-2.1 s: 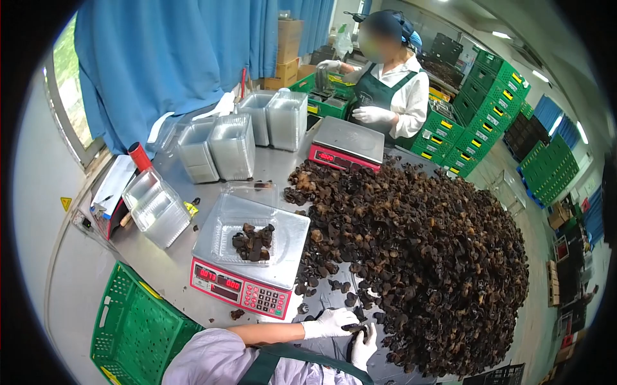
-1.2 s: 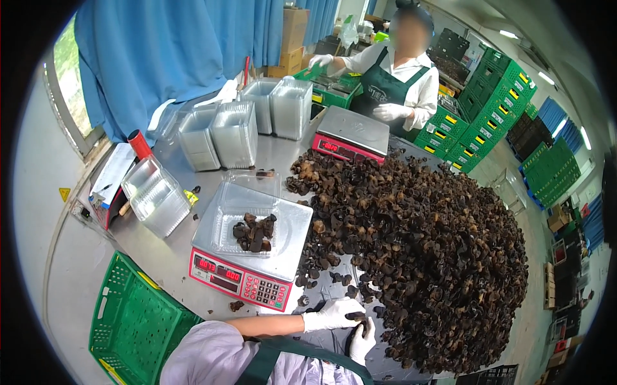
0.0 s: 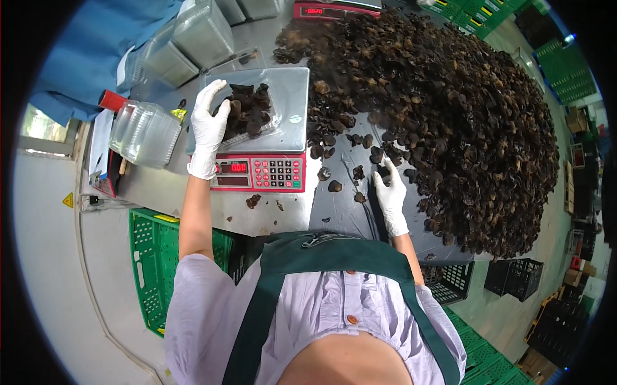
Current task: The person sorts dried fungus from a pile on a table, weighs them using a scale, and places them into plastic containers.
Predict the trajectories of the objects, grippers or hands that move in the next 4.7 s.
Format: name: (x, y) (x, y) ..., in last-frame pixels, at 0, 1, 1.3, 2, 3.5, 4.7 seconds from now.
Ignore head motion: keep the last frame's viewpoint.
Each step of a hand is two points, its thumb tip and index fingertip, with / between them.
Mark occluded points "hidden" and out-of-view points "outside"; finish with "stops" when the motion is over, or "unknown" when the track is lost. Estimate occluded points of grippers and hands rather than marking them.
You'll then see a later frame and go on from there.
small brown fungus piece: (253, 201) (252, 196) (224, 119) hidden hidden hidden
left hand: (225, 101)/(223, 84) (253, 196)/(248, 196) (222, 125)/(224, 107) (224, 107)/(218, 103) (232, 115)/(232, 106) (261, 122)/(266, 110)
right hand: (376, 174)/(390, 160) (381, 176)/(391, 163) (381, 178)/(391, 165) (385, 178)/(393, 165) (261, 130)/(259, 122) (326, 130)/(312, 136)

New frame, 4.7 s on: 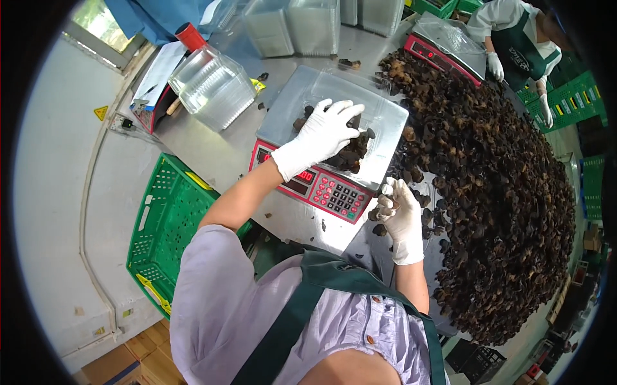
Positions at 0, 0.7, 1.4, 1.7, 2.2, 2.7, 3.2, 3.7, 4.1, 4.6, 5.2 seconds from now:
large brown fungus piece: hidden (366, 136) (393, 180) (402, 180) (402, 188) (405, 188) (431, 235) (440, 229) (352, 121) stops
left hand: (346, 141)/(356, 132) (351, 130)/(355, 124) (382, 172)/(389, 160) (384, 187)/(385, 175) (389, 182)/(392, 180) (356, 150)/(363, 149) (259, 115)/(257, 105) (282, 116)/(281, 105) (299, 147)/(293, 138) (339, 184)/(342, 171) (369, 241)/(375, 229)
right hand: (403, 180)/(388, 179) (398, 174)/(384, 172) (394, 177)/(377, 185) (404, 178)/(390, 188) (404, 184)/(393, 192) (414, 187)/(398, 188) (432, 238)/(424, 228) (439, 230)/(432, 225) (392, 163)/(397, 151) (392, 194)/(376, 191) (432, 329)/(437, 326)

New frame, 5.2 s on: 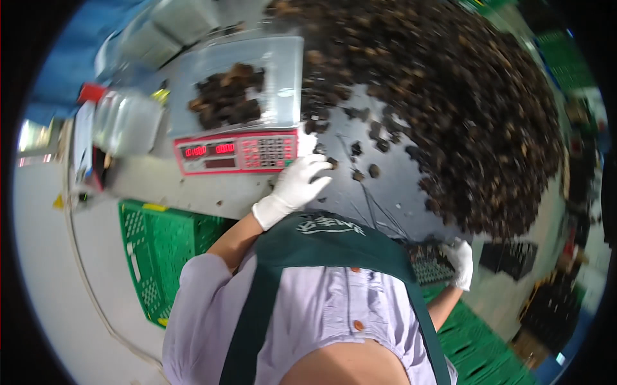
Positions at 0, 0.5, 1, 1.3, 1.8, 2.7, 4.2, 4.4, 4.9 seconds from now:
left hand: (326, 181)/(327, 166) (329, 176)/(336, 152) (372, 193)/(389, 173) (347, 124)/(361, 113) (372, 133)/(388, 105) (355, 162)/(366, 143) (367, 165)/(373, 155) (388, 155)/(403, 134) (354, 174)/(358, 156)
right hand: (443, 247)/(447, 241) (410, 184)/(417, 177) (406, 180)/(413, 173) (434, 144)/(446, 135) (383, 150)/(400, 128) (392, 169)/(399, 154) (395, 189)/(397, 183) (412, 158)/(426, 145) (400, 190)/(403, 189)

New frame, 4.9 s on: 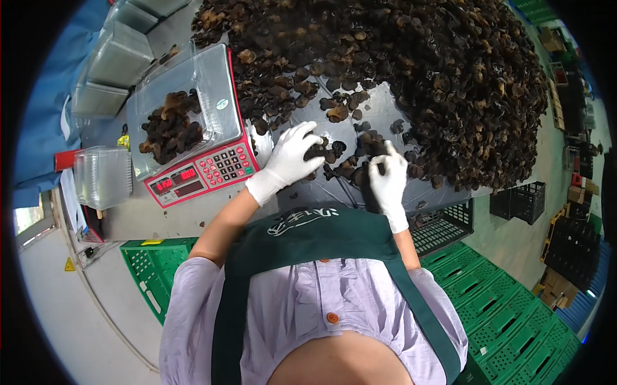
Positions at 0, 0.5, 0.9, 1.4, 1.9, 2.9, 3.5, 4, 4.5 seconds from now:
bunch of dark dried fungus: (345, 162) (358, 161) (378, 160) (350, 138) (261, 68) (181, 117) hidden hidden hidden
small dark fungus piece: hidden hidden hidden hidden hidden (238, 220) (246, 215) (187, 166) hidden
left hand: (319, 160)/(319, 141) (340, 191)/(346, 142) (376, 183)/(392, 153) (343, 145)/(346, 130) (270, 67)/(259, 59) (124, 152)/(114, 145) (258, 213)/(249, 203) (207, 155)/(192, 143) (172, 152)/(159, 140)
right hand: (375, 162)/(377, 161) (399, 171)/(403, 161) (394, 170)/(397, 161) (378, 162)/(379, 154) (363, 143)/(363, 132) (319, 124)/(313, 114) (295, 136)/(287, 130) (289, 87)/(279, 76) (169, 86)/(162, 75)

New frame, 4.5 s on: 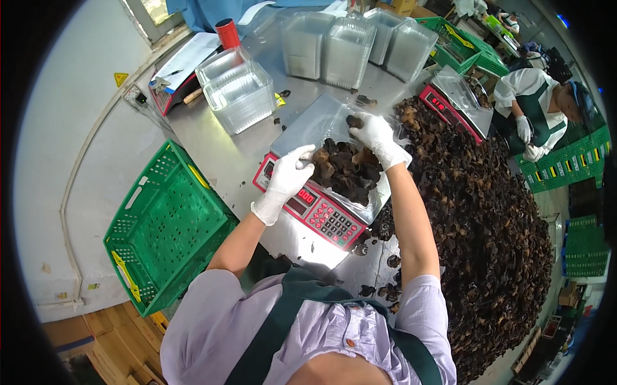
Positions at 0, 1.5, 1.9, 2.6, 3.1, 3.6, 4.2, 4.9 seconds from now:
left hand: (309, 167)/(311, 148) (327, 141)/(326, 131) (318, 121)/(321, 116) (350, 167)/(354, 159) (354, 141)/(354, 146) (347, 138)/(353, 145) (332, 130)/(339, 136) (322, 117)/(326, 116)
right hand: (353, 127)/(356, 113) (397, 172)/(402, 160) (420, 136)/(409, 130) (391, 172)/(394, 162) (365, 174)/(376, 154) (367, 169)/(370, 155) (371, 170)/(370, 153) (406, 173)/(412, 160)

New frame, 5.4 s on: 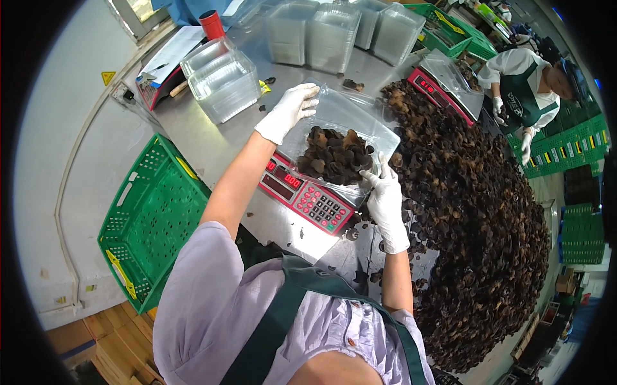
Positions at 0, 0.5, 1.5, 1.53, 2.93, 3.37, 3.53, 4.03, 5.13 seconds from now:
clear plastic clamshell container: (338, 148) (338, 154) (337, 156) (337, 155) (335, 162) (336, 162) (340, 167) (333, 232) (285, 244)
left hand: (311, 87)/(315, 85) (299, 109)/(311, 109) (292, 168)/(289, 146) (291, 168)/(289, 147) (290, 170)/(293, 168) (291, 176)/(292, 173) (294, 184)/(293, 175) (302, 187)/(306, 176) (257, 191)/(263, 185)
right hand: (379, 187)/(364, 174) (395, 190)/(383, 171) (367, 190)/(364, 187) (367, 190)/(364, 188) (365, 195)/(362, 195) (364, 197)/(364, 198) (367, 201)/(369, 201) (387, 218)/(390, 226) (340, 236)/(348, 245)

